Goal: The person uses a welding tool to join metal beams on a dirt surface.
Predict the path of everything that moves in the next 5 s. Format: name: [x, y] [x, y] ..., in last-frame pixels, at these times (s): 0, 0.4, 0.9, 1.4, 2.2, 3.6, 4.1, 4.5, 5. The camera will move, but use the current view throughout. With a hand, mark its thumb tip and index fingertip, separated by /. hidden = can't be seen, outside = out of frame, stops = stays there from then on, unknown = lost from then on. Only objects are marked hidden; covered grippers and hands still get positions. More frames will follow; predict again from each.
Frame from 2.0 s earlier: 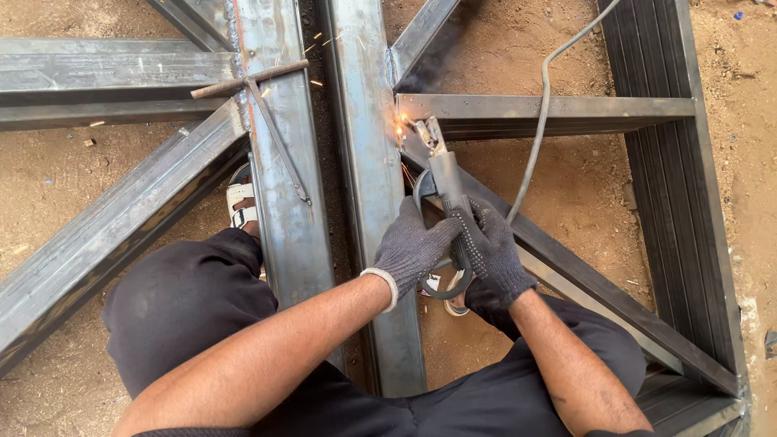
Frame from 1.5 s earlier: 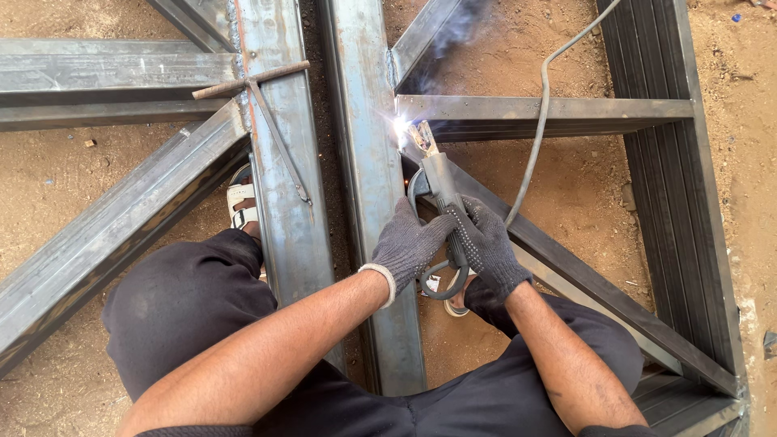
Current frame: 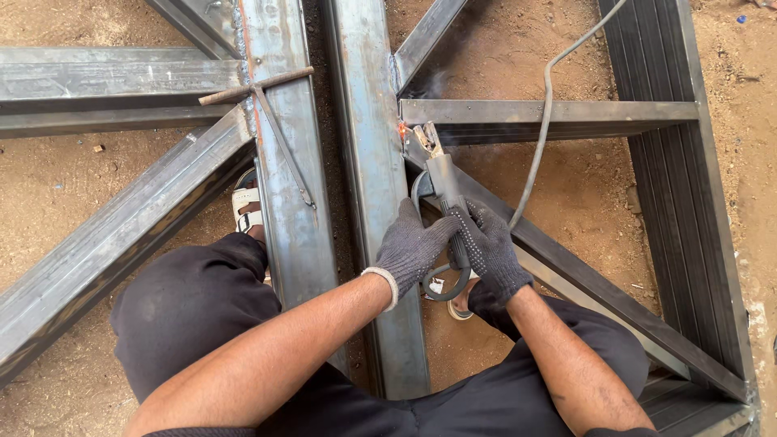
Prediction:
gray welding electrode holder with cable: [448, 188] [449, 188] [455, 193] [447, 197] [429, 199] [453, 192] [441, 192] [455, 187] [454, 190]
left hand: [457, 220]/[421, 215] [458, 218]/[424, 211] [441, 216]/[430, 190] [433, 222]/[417, 199] [443, 240]/[414, 228] [460, 228]/[434, 221] [452, 236]/[416, 229] [464, 237]/[433, 231] [467, 237]/[433, 228]
right hand: [456, 211]/[450, 208] [458, 209]/[448, 209] [443, 216]/[439, 223] [435, 224]/[435, 228] [431, 231]/[450, 205] [445, 216]/[443, 219] [437, 224]/[452, 204] [449, 217]/[459, 211] [443, 211]/[454, 196]

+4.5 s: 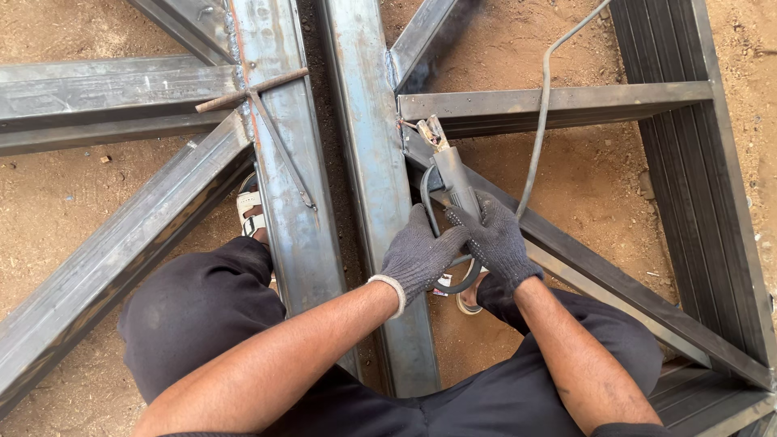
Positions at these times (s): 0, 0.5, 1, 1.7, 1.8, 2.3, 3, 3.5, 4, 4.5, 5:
right hand: [453, 212]/[463, 205] [446, 207]/[457, 191] [448, 212]/[461, 204] [449, 214]/[456, 218] [447, 215]/[456, 218] [444, 218]/[456, 210] [443, 219]/[454, 215] [447, 216]/[457, 209] [442, 223]/[455, 217] stops

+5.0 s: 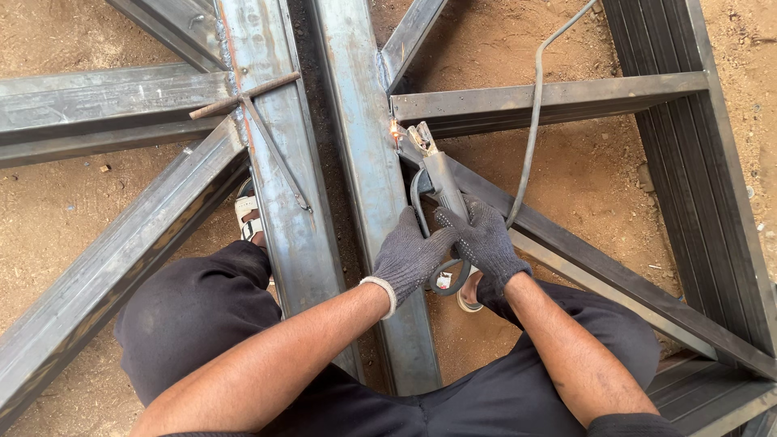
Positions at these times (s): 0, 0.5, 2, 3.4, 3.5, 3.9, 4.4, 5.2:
gray welding electrode holder with cable: [446, 187] [465, 182] [449, 186] [451, 187] [452, 186] [455, 182] [450, 185] [447, 184]
left hand: [459, 231]/[428, 220] [473, 226]/[450, 204] [460, 238]/[438, 231] [460, 240]/[439, 237] [459, 237]/[437, 232] [460, 236]/[437, 234] [459, 239]/[433, 237] [458, 236]/[429, 238]
right hand: [440, 214]/[451, 214] [463, 205]/[454, 212] [445, 213]/[448, 212] stops

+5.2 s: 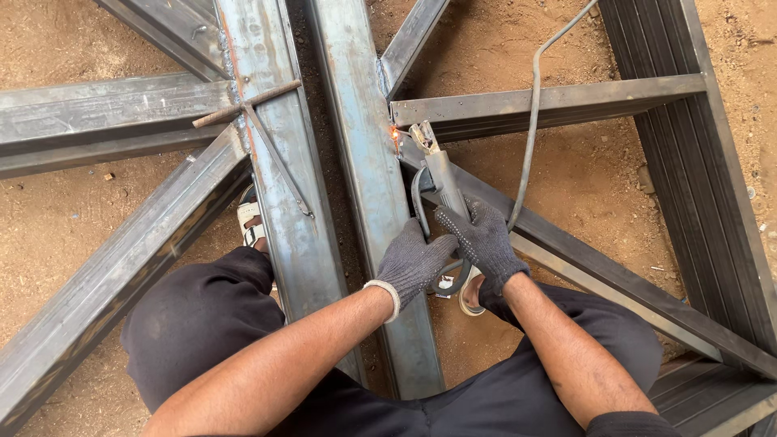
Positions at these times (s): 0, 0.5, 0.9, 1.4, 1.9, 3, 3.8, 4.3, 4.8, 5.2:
left hand: [457, 238]/[429, 239] [456, 236]/[428, 239] [457, 235]/[429, 235] [456, 236]/[430, 237] [456, 236]/[426, 238] [454, 234]/[430, 236] [451, 238]/[426, 239] [452, 237]/[426, 238] [451, 240]/[426, 243] [455, 242]/[446, 251]
right hand: [441, 213]/[449, 217] [439, 213]/[448, 214] [441, 212]/[449, 212] [439, 213]/[448, 215] [440, 213]/[446, 213] [439, 214]/[445, 224] [434, 220]/[450, 229] [437, 215]/[449, 209] [438, 217]/[447, 214] [439, 220]/[452, 191]

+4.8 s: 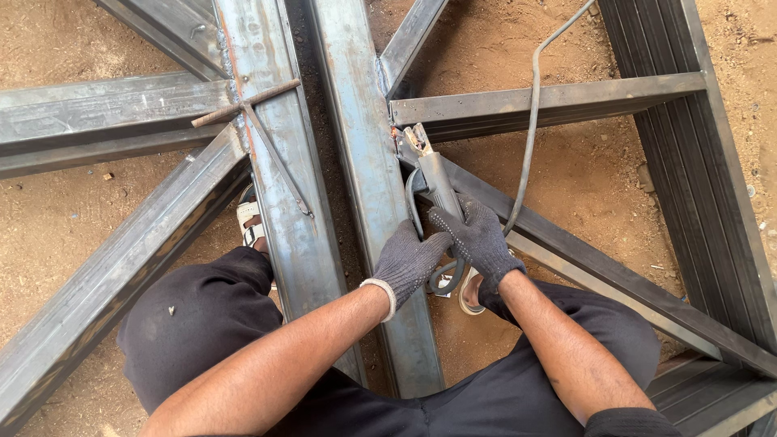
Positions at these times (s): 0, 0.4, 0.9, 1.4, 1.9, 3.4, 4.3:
gray welding electrode holder with cable: [442, 187] [440, 185] [443, 179] [454, 169] stops
left hand: [449, 237]/[424, 241] [453, 239]/[444, 249] [452, 213]/[426, 195] [454, 219]/[425, 192] [454, 221]/[430, 204] [458, 223]/[426, 196] [459, 227]/[426, 198]
right hand: [436, 215]/[445, 212] [437, 217]/[450, 188] [447, 206]/[451, 184] [450, 196]/[454, 184] [445, 198]/[450, 183] [450, 198]/[455, 191] [452, 199]/[455, 191]

